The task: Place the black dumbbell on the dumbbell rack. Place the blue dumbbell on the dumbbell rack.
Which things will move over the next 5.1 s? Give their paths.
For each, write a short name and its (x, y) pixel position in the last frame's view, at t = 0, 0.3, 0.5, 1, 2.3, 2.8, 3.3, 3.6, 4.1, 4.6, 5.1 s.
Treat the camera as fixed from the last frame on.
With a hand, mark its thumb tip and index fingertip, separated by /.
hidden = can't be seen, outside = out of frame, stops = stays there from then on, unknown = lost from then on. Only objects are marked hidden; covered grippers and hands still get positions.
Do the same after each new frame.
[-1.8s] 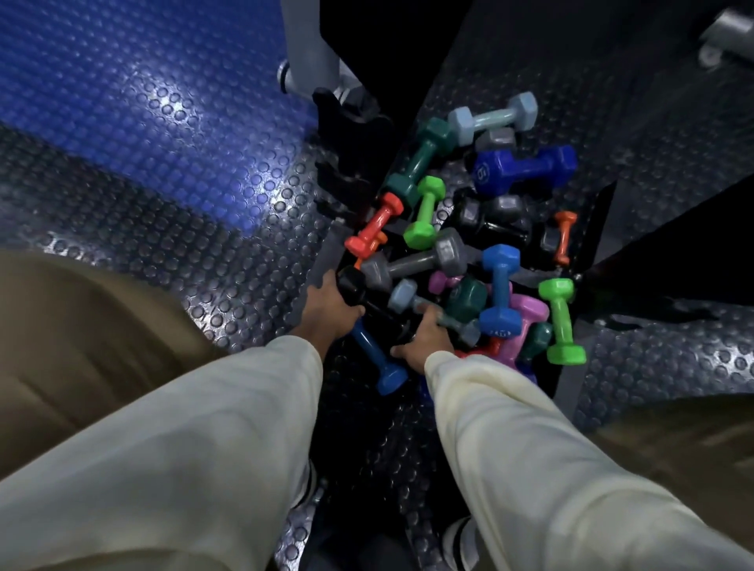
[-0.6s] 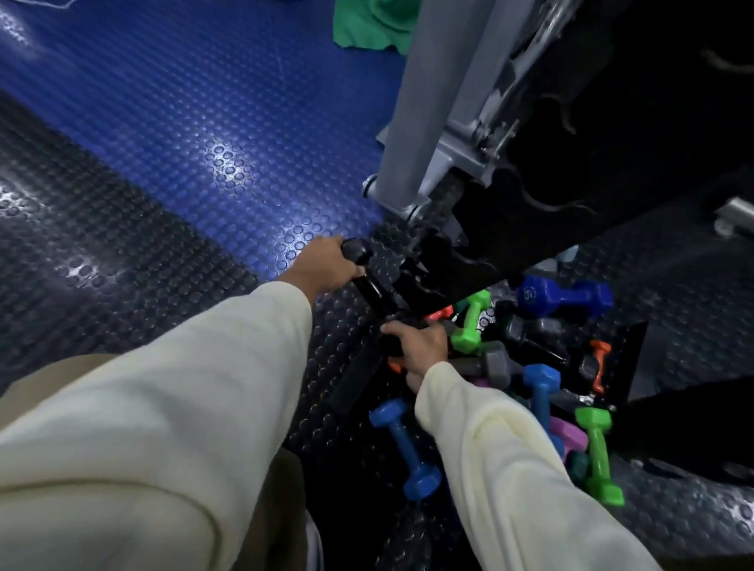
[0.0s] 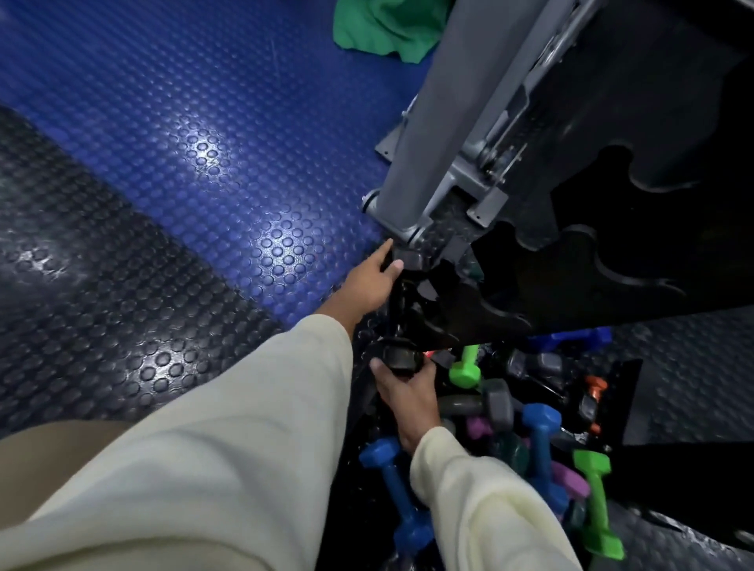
black dumbbell: (401, 306) (399, 304) (398, 300) (397, 304) (407, 311) (407, 320) (404, 320) (395, 331) (391, 337) stops
left hand: (404, 264)/(393, 243) (411, 258)/(398, 249) (410, 256)/(405, 244) (409, 244)/(414, 239) (399, 331)/(374, 330) (406, 336)/(373, 325) (409, 336)/(388, 340) (405, 342)/(369, 328) (423, 377)/(364, 346) (505, 485)/(482, 453) outside/(489, 546)
right hand: (372, 352)/(406, 353) (368, 346)/(392, 354) (379, 343)/(380, 341) (387, 344)/(384, 344) (486, 318)/(476, 317) unknown

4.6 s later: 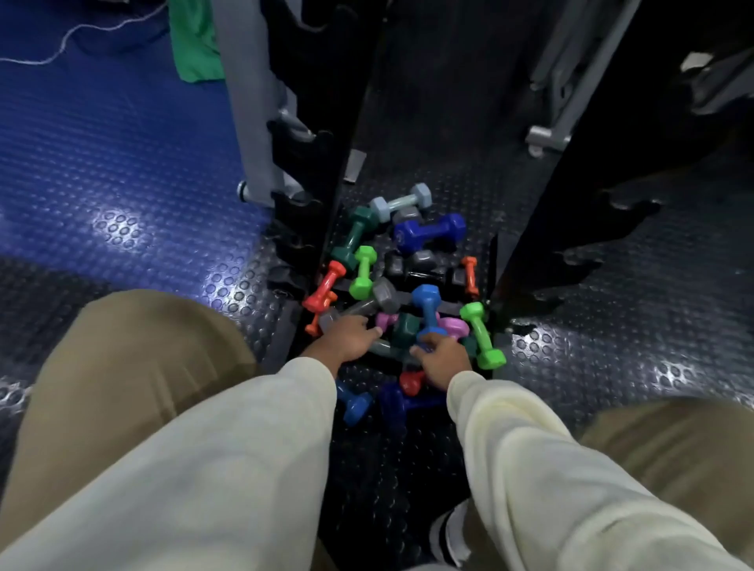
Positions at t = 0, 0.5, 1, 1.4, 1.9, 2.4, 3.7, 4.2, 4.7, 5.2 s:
dark blue dumbbell: (418, 403) (418, 403) (427, 399) (423, 401) (431, 409) (407, 374) (277, 243) (290, 229) (290, 228) (287, 220)
left hand: (379, 328)/(367, 322) (420, 385)/(399, 385) (414, 410)/(399, 394) (417, 409)/(390, 379) (421, 406)/(400, 404) (387, 372)/(381, 344) (253, 221)/(238, 211) (268, 187)/(265, 169) (264, 196)/(256, 171) (274, 183)/(271, 168)
right hand: (413, 350)/(417, 342) (463, 385)/(466, 378) (461, 399)/(465, 381) (452, 406)/(458, 377) (455, 409)/(460, 412) (431, 389)/(452, 368) (285, 271)/(314, 252) (295, 258)/(296, 268) (273, 274)/(308, 266) (271, 255)/(291, 260)

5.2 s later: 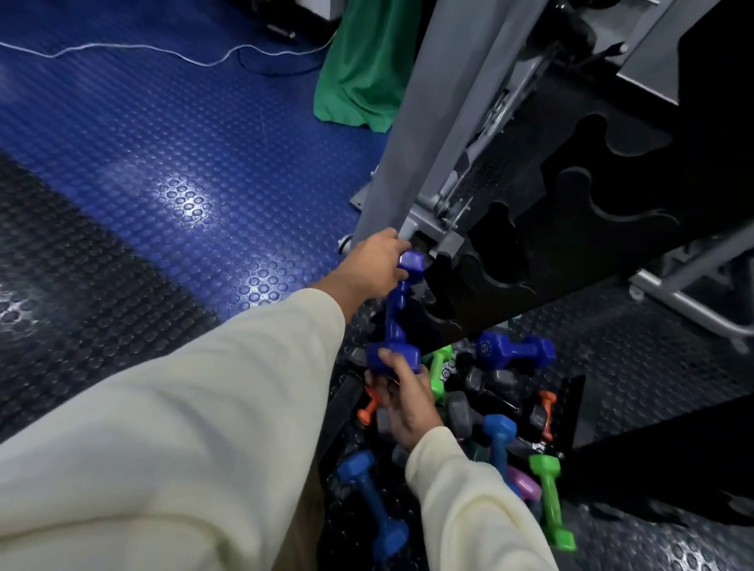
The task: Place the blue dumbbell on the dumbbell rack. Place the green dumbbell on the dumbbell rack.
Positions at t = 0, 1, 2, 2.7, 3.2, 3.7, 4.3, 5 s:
dark blue dumbbell: (397, 310) (400, 303) (405, 324) (411, 319) (408, 319) (409, 319) (412, 323) (413, 331)
left hand: (402, 272)/(403, 254) (405, 268)/(408, 244) (404, 284)/(415, 270) (394, 359)/(372, 341) (411, 357)/(378, 346) (410, 357)/(378, 345) (376, 362)/(383, 332) (374, 380)/(383, 324)
right hand: (378, 352)/(388, 354) (372, 331)/(376, 333) (392, 345)/(401, 353) (399, 369)/(408, 381) unknown

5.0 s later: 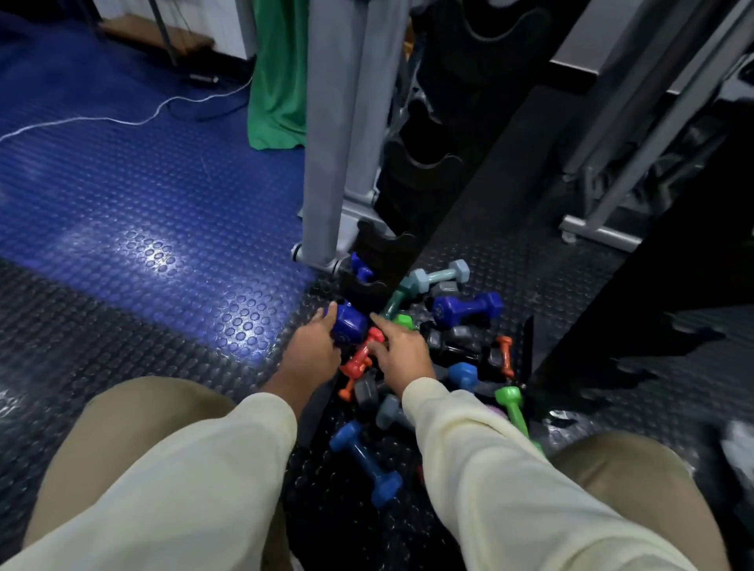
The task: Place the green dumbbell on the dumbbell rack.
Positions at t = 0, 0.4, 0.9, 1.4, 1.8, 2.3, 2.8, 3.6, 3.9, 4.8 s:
left hand: (332, 348)/(330, 302) (400, 404)/(395, 348) (471, 442)/(467, 389) (452, 428)/(446, 398) (434, 398)/(424, 381) (399, 374)/(385, 378) (393, 383)/(368, 368) (437, 367)/(431, 353) (439, 373)/(433, 355) (442, 421)/(455, 386)
right hand: (371, 343)/(372, 315) (428, 385)/(426, 366) (505, 442)/(508, 426) (481, 432)/(486, 418) (455, 403)/(463, 392) (413, 383)/(423, 350) (415, 380)/(418, 347) (474, 385)/(475, 374) (517, 419)/(510, 400) (461, 472)/(467, 461)

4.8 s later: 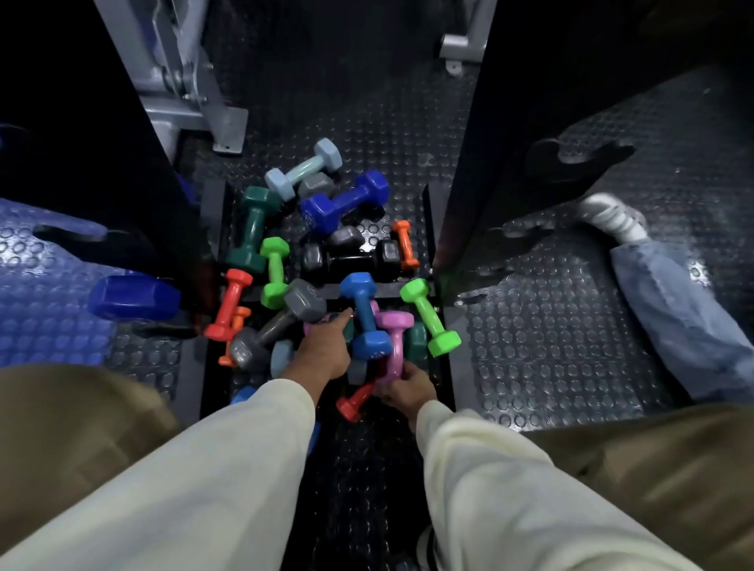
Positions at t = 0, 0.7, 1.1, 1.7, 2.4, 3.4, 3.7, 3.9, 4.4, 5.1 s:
dark green dumbbell: (383, 338) (383, 338) (383, 338) (383, 338) (377, 337) (372, 335) (374, 335) (373, 334) (257, 355) outside
large pink-purple dumbbell: (395, 351) (410, 416) (382, 433) stops
medium blue dumbbell: (365, 316) (365, 316) (365, 316) (363, 312) (367, 281) (359, 285) stops
left hand: (341, 352)/(348, 306) (339, 343)/(345, 303) (343, 334)/(339, 305) (352, 336)/(343, 307) (351, 336)/(344, 307) (353, 344)/(355, 314) (357, 339)/(348, 307) (351, 336)/(345, 296) (241, 333)/(200, 299) outside
right hand: (376, 397)/(383, 378) (436, 438)/(424, 424) (410, 413)/(404, 407) (354, 344)/(382, 335) (406, 298)/(405, 264) (402, 346)/(394, 328) (395, 353)/(395, 330) (406, 349)/(399, 317) (322, 331)/(325, 272) (135, 294)/(139, 232)

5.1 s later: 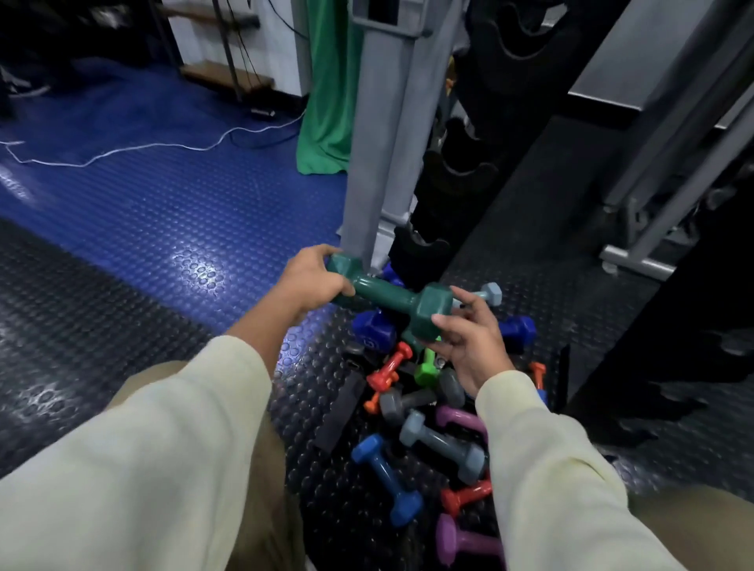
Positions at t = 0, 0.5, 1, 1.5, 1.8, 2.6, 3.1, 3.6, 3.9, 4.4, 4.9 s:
dark green dumbbell: (388, 295) (391, 272) (390, 271) (384, 250) (383, 250) (396, 266) (393, 268) (393, 266) (389, 269) (388, 274) (395, 274)
left hand: (357, 300)/(347, 265) (380, 250)/(375, 224) (388, 247)/(385, 224) (391, 227)/(377, 197) (388, 219)/(375, 199) (402, 231)/(409, 230) (398, 233)/(412, 230) (391, 285)/(374, 280) (389, 282)/(376, 283) (375, 272)/(380, 286) (390, 270)/(375, 297)
right hand: (434, 322)/(444, 295) (407, 316)/(430, 301) (383, 323)/(418, 303) (368, 298)/(401, 288) (385, 308)/(398, 281) (400, 312)/(415, 285) (391, 299)/(394, 267) (406, 308)/(407, 283) (409, 299)/(402, 282) (405, 305)/(393, 275) (413, 324)/(403, 290)

